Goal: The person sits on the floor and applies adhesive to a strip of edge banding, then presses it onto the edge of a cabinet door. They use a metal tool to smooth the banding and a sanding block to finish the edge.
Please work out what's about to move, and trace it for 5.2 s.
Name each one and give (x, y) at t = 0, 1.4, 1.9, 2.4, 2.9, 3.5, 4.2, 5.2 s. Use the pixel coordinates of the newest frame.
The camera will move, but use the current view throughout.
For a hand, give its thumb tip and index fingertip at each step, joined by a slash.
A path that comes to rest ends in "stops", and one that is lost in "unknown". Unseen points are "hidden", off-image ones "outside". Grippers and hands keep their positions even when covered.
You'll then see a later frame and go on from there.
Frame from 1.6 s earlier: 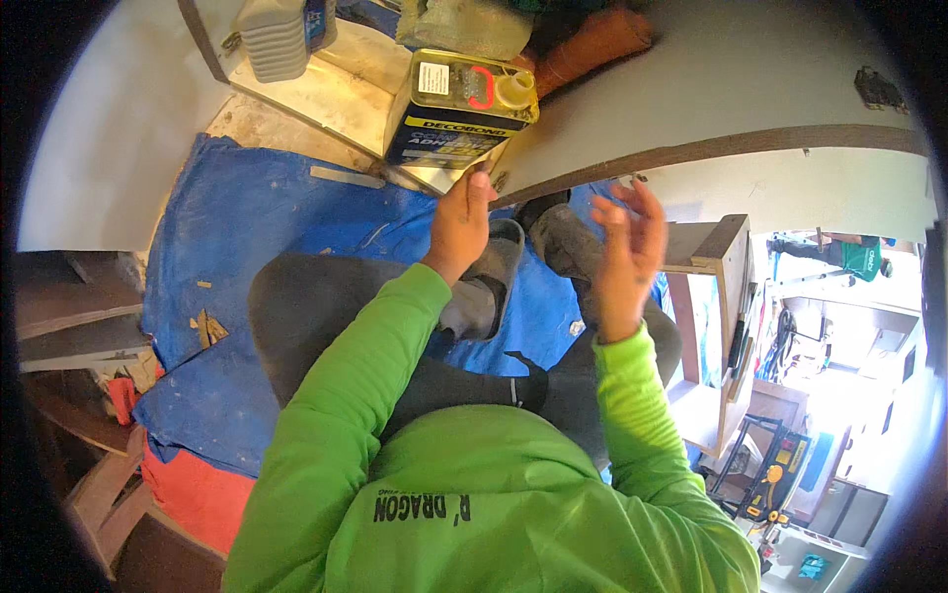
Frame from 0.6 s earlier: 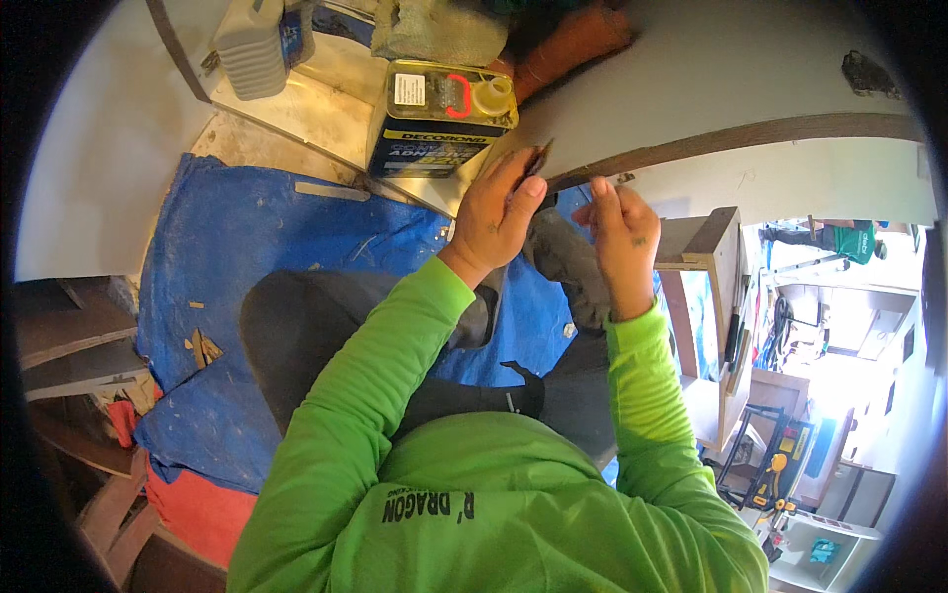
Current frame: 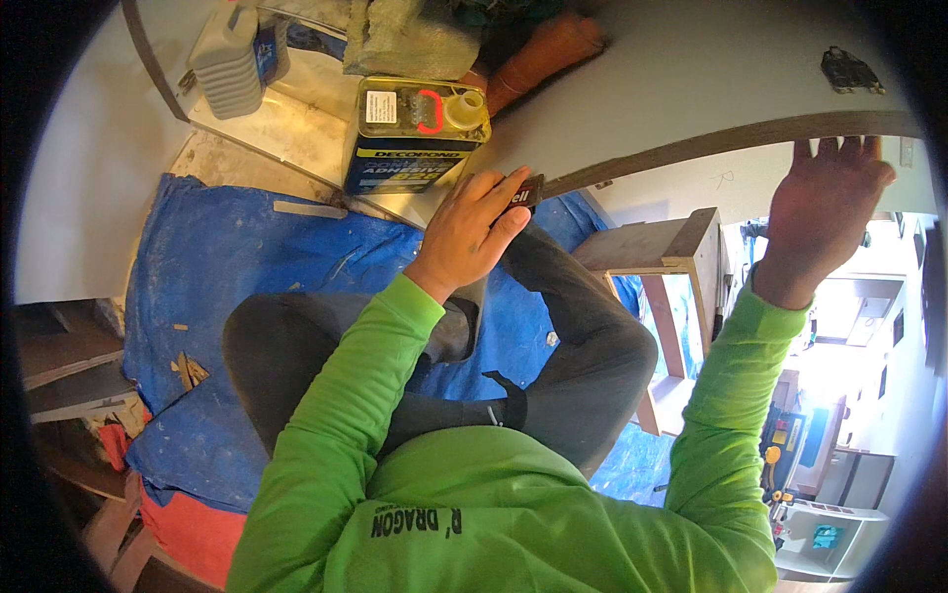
small dark piece of sandpaper: (526, 191) (537, 188) (541, 180) (540, 187) (544, 184) (545, 173) (541, 181) (538, 183)
grey cabinet door with brown edge banding: (696, 82) (668, 96) (671, 96) (683, 94) (685, 97) (695, 92) (695, 100) hidden
left hand: (527, 214)/(522, 170) (535, 209)/(537, 166) (542, 201)/(540, 159) (540, 205)/(537, 168) (546, 201)/(542, 164) (549, 192)/(541, 159) (550, 199)/(538, 158) (543, 204)/(539, 163)
right hand: (885, 177)/(861, 115) (860, 116)/(832, 74) (879, 130)/(852, 68) (858, 131)/(825, 91) (858, 132)/(824, 90) (851, 124)/(818, 84) (851, 101)/(826, 51) unknown

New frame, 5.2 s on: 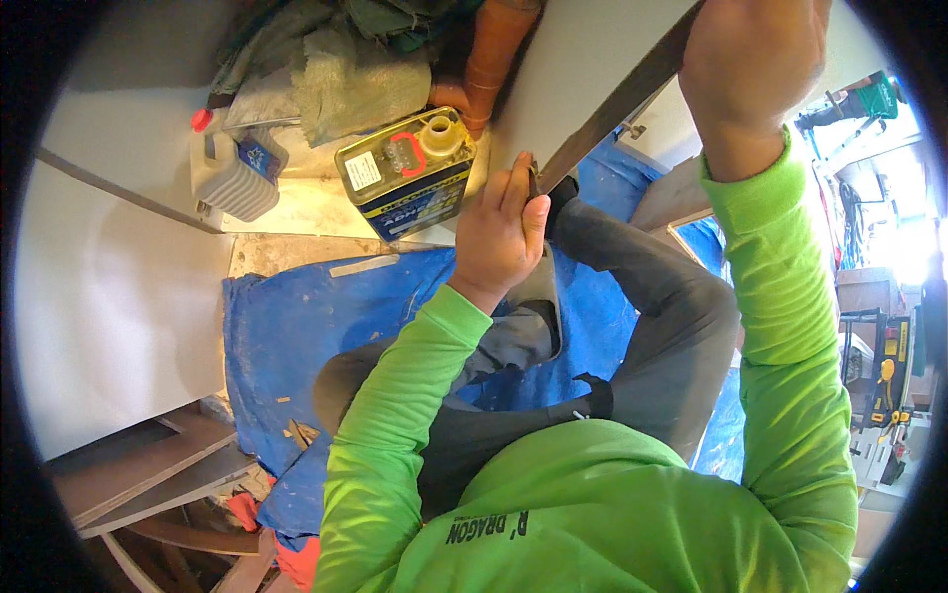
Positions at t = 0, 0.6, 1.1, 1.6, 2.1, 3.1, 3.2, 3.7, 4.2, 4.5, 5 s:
small dark piece of sandpaper: (533, 178) (536, 172) (538, 167) (542, 166) (540, 167) (535, 152) (538, 149) (541, 156) (536, 154) (540, 157) (542, 158)
grey cabinet door with brown edge banding: hidden hidden (578, 51) (561, 58) (563, 43) (584, 25) (591, 23) (590, 16) (589, 11) (588, 14) (583, 16)
left hand: (545, 198)/(527, 157) (550, 189)/(526, 152) (546, 181)/(526, 151) (550, 179)/(531, 153) (554, 186)/(532, 154) (555, 170)/(533, 148) (557, 167)/(534, 146) (560, 174)/(538, 153) (548, 180)/(533, 148) (553, 192)/(536, 149) (558, 183)/(534, 149)

